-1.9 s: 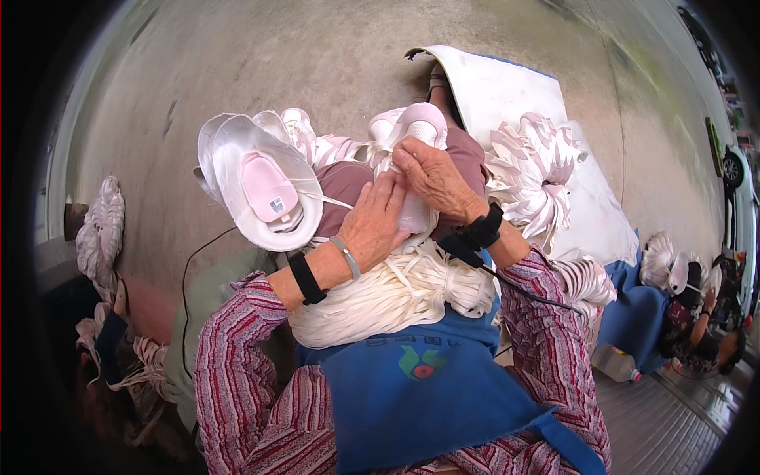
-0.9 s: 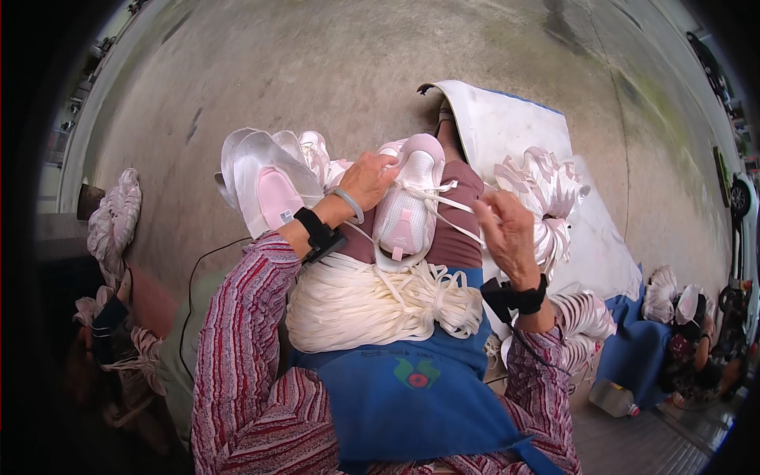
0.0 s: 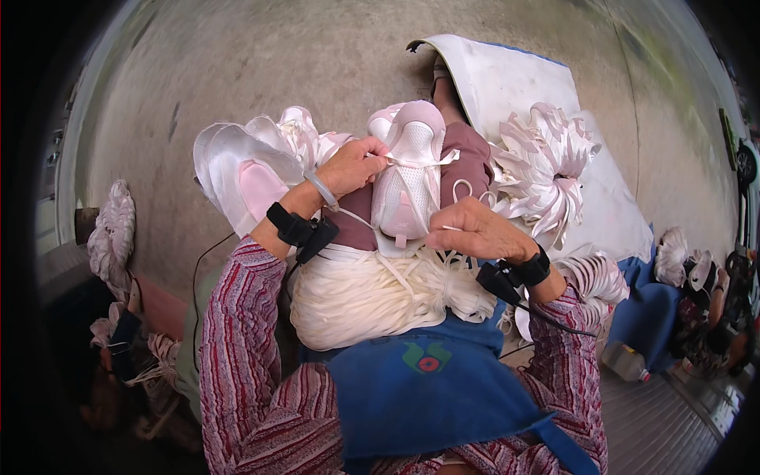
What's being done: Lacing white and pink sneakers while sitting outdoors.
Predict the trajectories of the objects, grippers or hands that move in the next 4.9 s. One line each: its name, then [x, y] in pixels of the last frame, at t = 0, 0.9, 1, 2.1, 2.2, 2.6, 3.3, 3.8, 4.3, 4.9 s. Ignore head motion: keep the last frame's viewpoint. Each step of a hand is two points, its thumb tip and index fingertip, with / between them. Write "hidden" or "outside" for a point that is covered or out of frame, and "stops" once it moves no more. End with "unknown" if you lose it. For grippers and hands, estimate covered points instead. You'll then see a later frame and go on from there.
white shoelace: [425, 169] [430, 173] [427, 174] [425, 190] [420, 202] [379, 226] [410, 191] [390, 182] [371, 161] [452, 182]
left hand: [386, 163]/[386, 163] [392, 155]/[393, 161] [396, 156]/[398, 164] [406, 189]/[409, 205] [409, 189]/[411, 205] [401, 205]/[399, 213] [407, 225]/[403, 234] [379, 204]/[375, 224] [307, 129]/[328, 145] [307, 122]/[320, 138]
right hand: [431, 240]/[452, 245] [437, 254]/[453, 258] [447, 272]/[469, 271] [416, 263]/[429, 257] [409, 283]/[421, 274] [404, 343]/[412, 329] [430, 164]/[434, 159] [434, 163]/[444, 160] [438, 173]/[448, 158] [598, 155]/[574, 148]

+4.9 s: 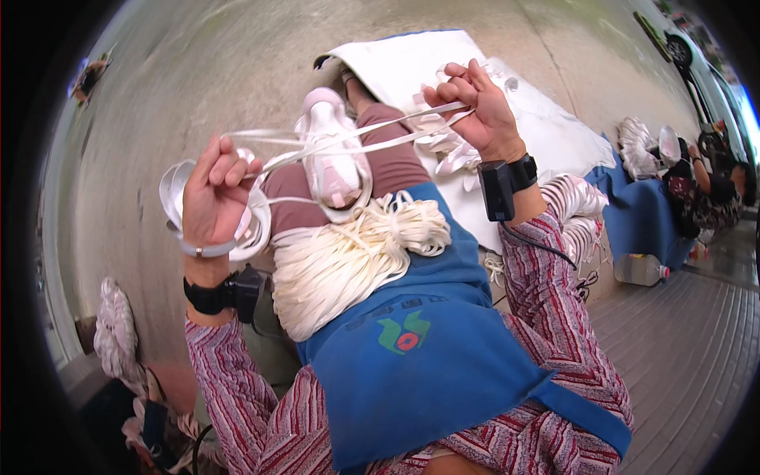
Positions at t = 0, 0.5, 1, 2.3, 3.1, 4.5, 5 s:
white shoelace: [344, 138] [506, 80] [512, 63] hidden hidden [232, 261] [291, 163]
left hand: [214, 139]/[226, 146] [333, 114]/[349, 114] [387, 129]/[395, 106] unknown

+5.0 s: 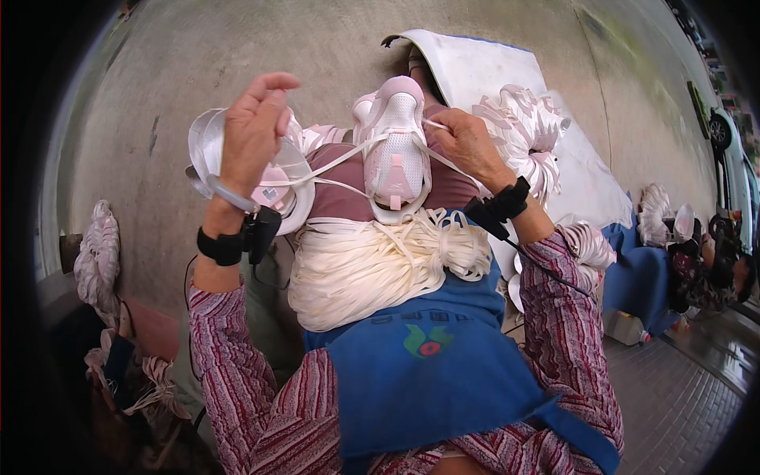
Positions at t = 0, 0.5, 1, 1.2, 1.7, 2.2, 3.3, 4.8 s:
white shoelace: [368, 144] [401, 134] [401, 137] [397, 136] [410, 133] [396, 133] [380, 142] [414, 130]
left hand: [284, 93]/[295, 83] [380, 134]/[376, 132] [380, 138]/[379, 132] [378, 137]/[378, 131] [386, 137]/[382, 133] [358, 129]/[359, 125] [381, 151]/[366, 140] [406, 136]/[403, 125]
right hand: [437, 126]/[433, 125] [420, 146]/[419, 135] [420, 145]/[421, 139] [416, 142]/[417, 136] [423, 142]/[424, 131] [423, 143]/[426, 143] [418, 141]/[419, 138] [420, 134]/[417, 134]

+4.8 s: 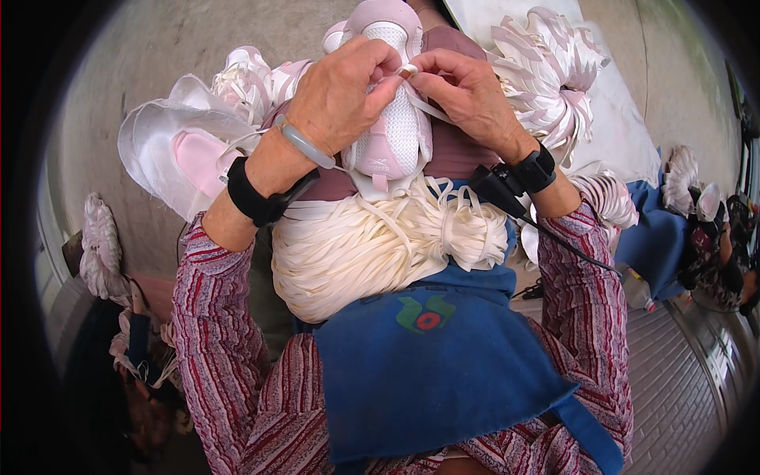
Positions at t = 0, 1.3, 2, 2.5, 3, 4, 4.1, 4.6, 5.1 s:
white and pink sneaker upper: [389, 104] [389, 108] [382, 97] [378, 96] [385, 98] [387, 95] stops
white shoelace: [407, 71] [407, 71] [386, 77] [361, 80] [408, 95] [417, 102] [420, 92] [375, 74] [384, 81]
left hand: [395, 81]/[390, 66] [390, 77]/[386, 68] [352, 83]/[353, 71] [318, 86]/[315, 90] [396, 67]/[367, 52] [380, 132]/[365, 115] [396, 132]/[385, 119] [398, 141]/[382, 133] [400, 144]/[387, 135]
right hand: [416, 77]/[414, 75] [421, 74]/[415, 83] [421, 65]/[416, 81] [394, 61]/[401, 79] [415, 114]/[429, 105] [422, 133]/[441, 118] [428, 118]/[443, 107] [419, 73]/[420, 73] [422, 70]/[424, 80]

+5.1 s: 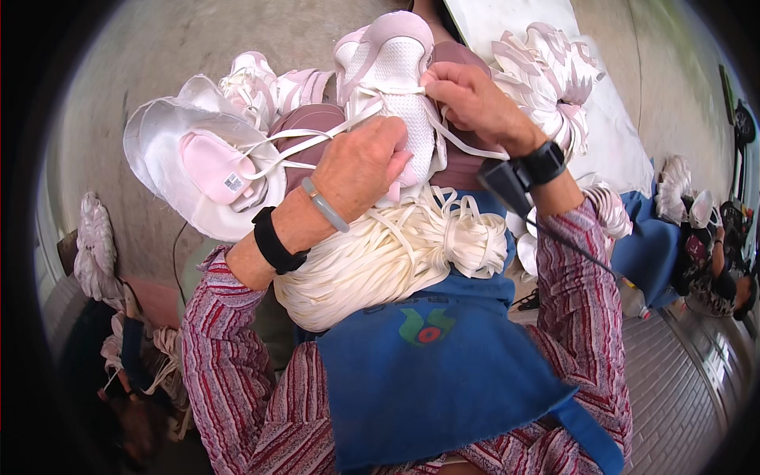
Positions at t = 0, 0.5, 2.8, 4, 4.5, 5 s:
white and pink sneaker upper: [398, 104] [392, 101] [427, 276] stops
white shoelace: [392, 93] [395, 92] [338, 427] hidden hidden [648, 298]
right hand: [429, 83]/[430, 93] [430, 122]/[445, 119] [621, 142]/[581, 89] unknown

